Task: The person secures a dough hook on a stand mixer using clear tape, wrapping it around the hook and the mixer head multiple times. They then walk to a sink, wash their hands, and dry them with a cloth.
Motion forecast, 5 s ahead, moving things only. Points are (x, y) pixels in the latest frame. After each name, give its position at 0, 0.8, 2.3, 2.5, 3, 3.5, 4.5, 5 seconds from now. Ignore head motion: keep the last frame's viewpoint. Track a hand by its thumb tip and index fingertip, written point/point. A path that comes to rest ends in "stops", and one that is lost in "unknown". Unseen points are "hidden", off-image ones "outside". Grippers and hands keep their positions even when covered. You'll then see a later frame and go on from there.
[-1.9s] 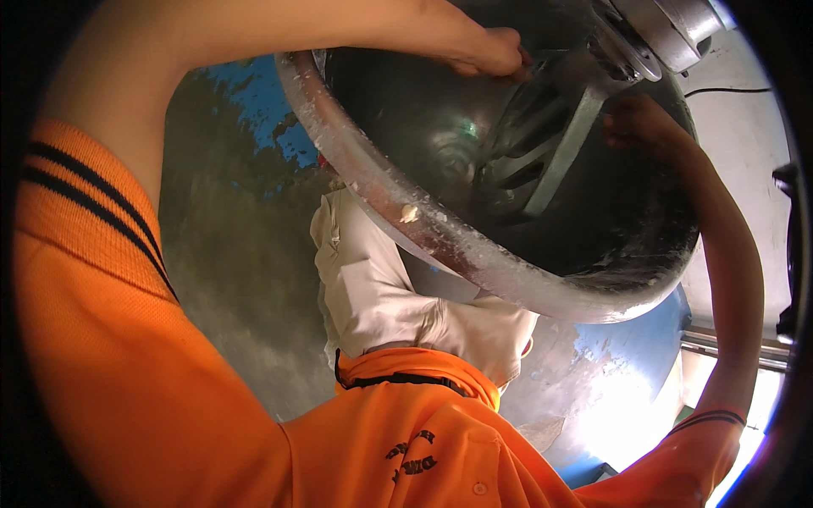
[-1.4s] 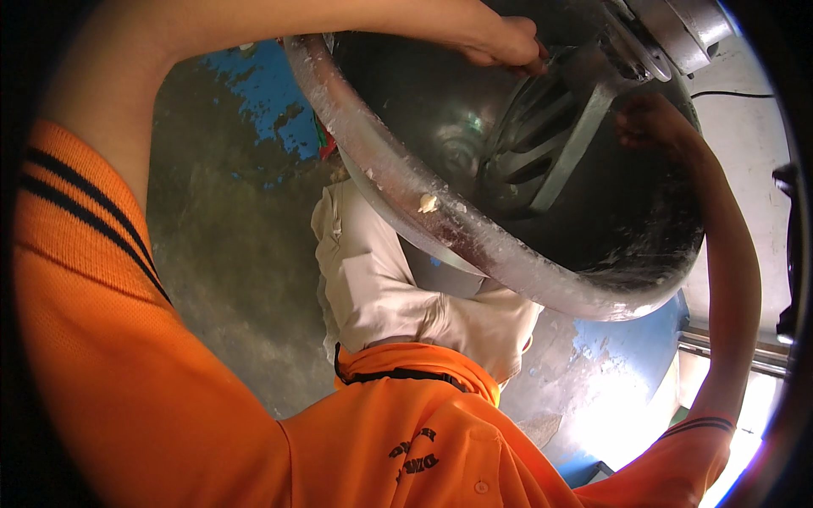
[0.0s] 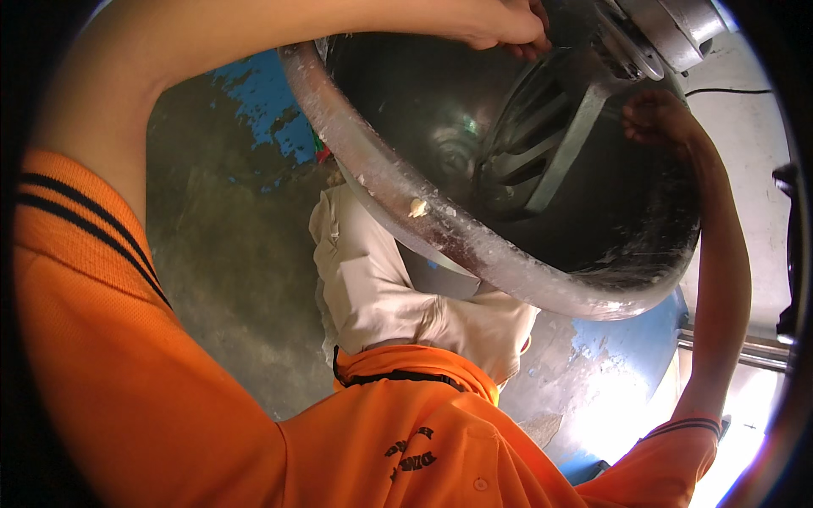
left hand: (553, 54)/(544, 55) (560, 41)/(557, 45) (533, 63)/(541, 52) (582, 84)/(584, 68) (562, 115)/(561, 91) (530, 86)/(538, 62) (554, 81)/(581, 52) (558, 82)/(586, 54)
right hand: (625, 108)/(627, 109) (623, 99)/(627, 103) (620, 98)/(621, 101) (621, 98)/(623, 100) (622, 97)/(621, 99) (622, 97)/(623, 101) (609, 83)/(606, 83) (628, 77)/(615, 65)

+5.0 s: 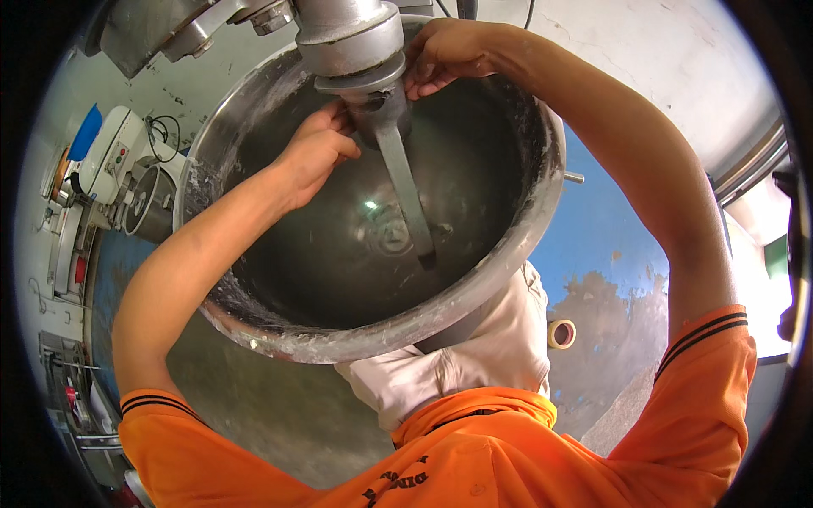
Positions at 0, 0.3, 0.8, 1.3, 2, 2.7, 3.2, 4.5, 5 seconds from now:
left hand: (358, 152)/(371, 101) (359, 150)/(371, 101) (368, 149)/(378, 111) (375, 146)/(381, 111) (376, 146)/(384, 113) (357, 156)/(355, 122) (373, 159)/(383, 138) (330, 104)/(346, 112) (338, 108)/(357, 124)
right hand: (416, 78)/(402, 79) (437, 122)/(410, 114) (440, 113)/(421, 106) (420, 135)/(406, 111) (409, 118)/(410, 95) (414, 127)/(420, 112) (405, 128)/(388, 126) (590, 296)/(584, 278) (585, 293)/(578, 278)

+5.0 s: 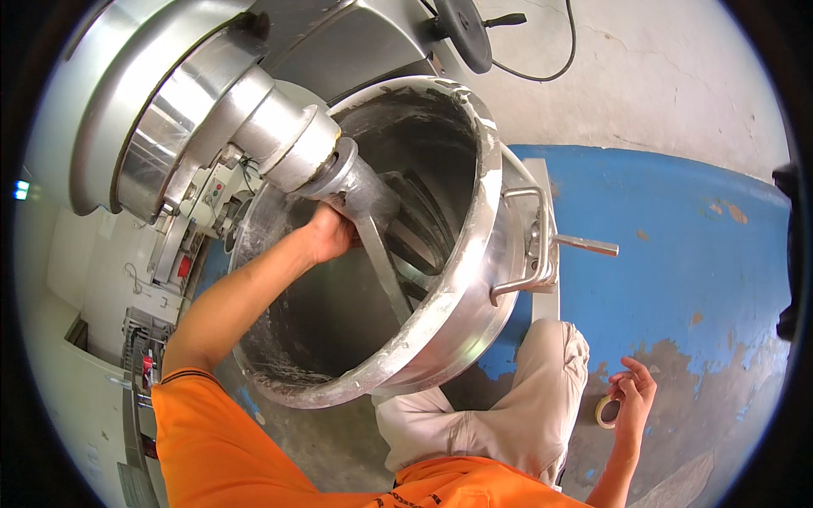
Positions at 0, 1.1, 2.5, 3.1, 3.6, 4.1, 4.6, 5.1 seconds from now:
left hand: (356, 183)/(380, 194) (356, 182)/(377, 187) (331, 190)/(348, 190) (337, 202)/(350, 199) (409, 197)/(414, 192) (386, 189)/(397, 184) (401, 196)/(402, 186) (392, 189)/(397, 184)

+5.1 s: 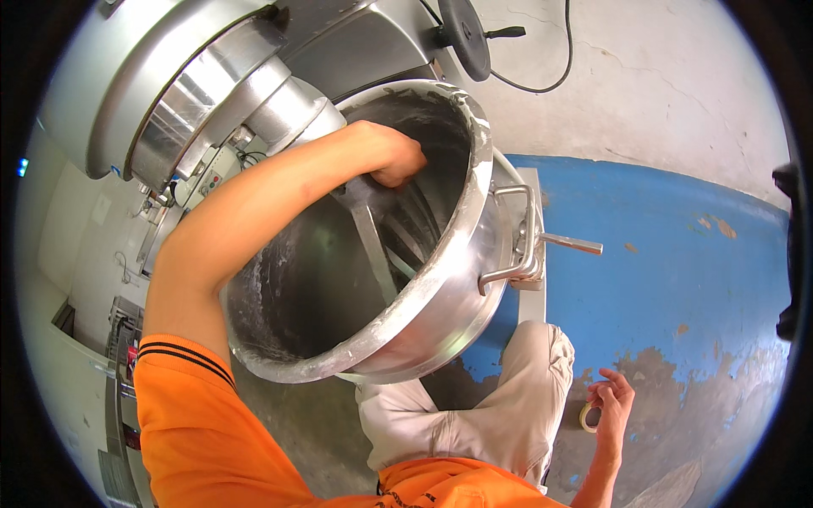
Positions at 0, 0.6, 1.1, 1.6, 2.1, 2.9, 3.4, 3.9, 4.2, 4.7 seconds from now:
left hand: (389, 185)/(394, 181) (381, 177)/(395, 182) (387, 200)/(390, 194) (387, 206)/(390, 217) (402, 205)/(408, 200) (396, 215)/(401, 203) (396, 227)/(399, 209) (400, 215)/(402, 203) (395, 224)/(395, 214) (407, 212)/(405, 203)

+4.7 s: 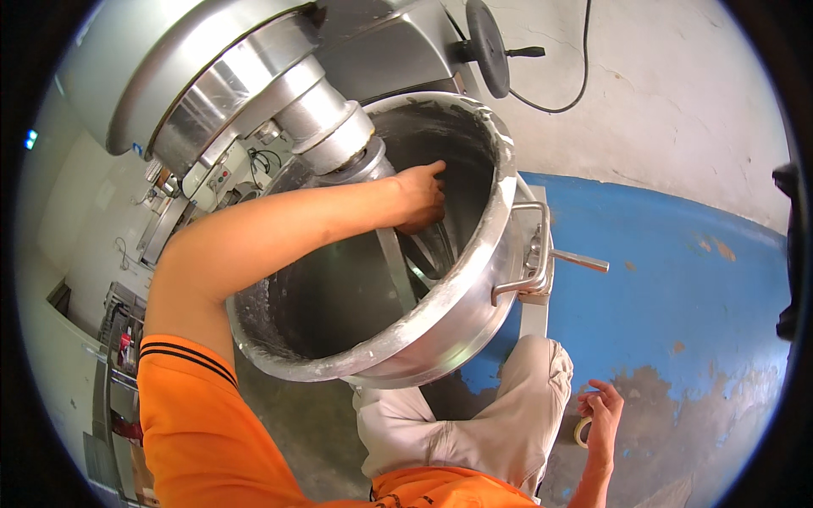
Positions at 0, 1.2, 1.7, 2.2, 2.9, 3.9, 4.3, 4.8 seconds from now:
roll of clear tape: (586, 432) (586, 432) (586, 432) (586, 432) (586, 432) (606, 429) (623, 450) outside
left hand: (421, 220)/(419, 212) (652, 339)/(647, 312) (642, 282)/(652, 284) (640, 410)/(645, 398) (535, 423)/(556, 409) (372, 402)/(378, 392) (359, 484)/(369, 478) outside
right hand: (592, 397)/(590, 382) (709, 258)/(706, 257) (600, 374)/(614, 342) (537, 451)/(513, 389) (605, 395)/(617, 377) (597, 425)/(608, 404) (622, 456)/(627, 428) outside/(391, 506)

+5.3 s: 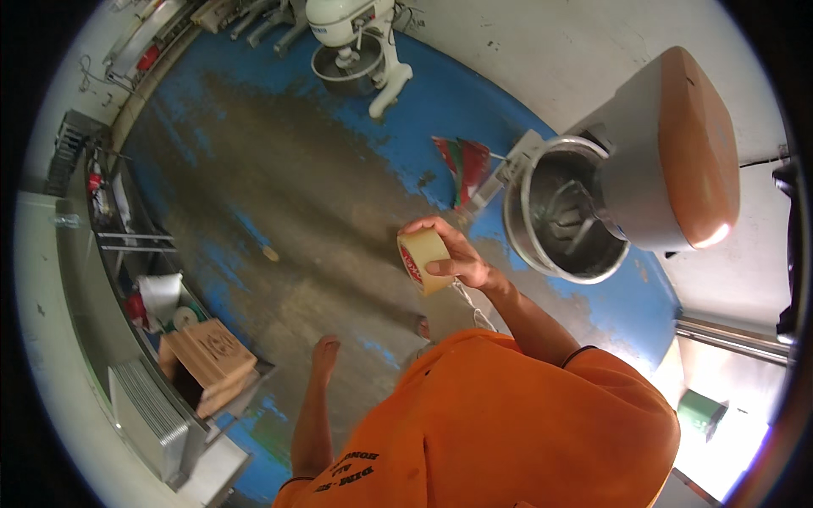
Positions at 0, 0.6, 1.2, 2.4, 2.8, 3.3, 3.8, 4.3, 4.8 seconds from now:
roll of clear tape: (426, 260) (268, 95) (190, 57) outside stops
left hand: (339, 340)/(336, 335) (251, 204)/(255, 203) (190, 50)/(197, 52) (170, 21)/(173, 22) (178, 42)/(179, 43) (183, 42)/(183, 40) (194, 35)/(196, 36) (191, 36)/(193, 38) (190, 40)/(192, 41)
right hand: (432, 269)/(413, 234) (264, 80)/(261, 89) (199, 43)/(199, 52) outside outside outside outside outside outside

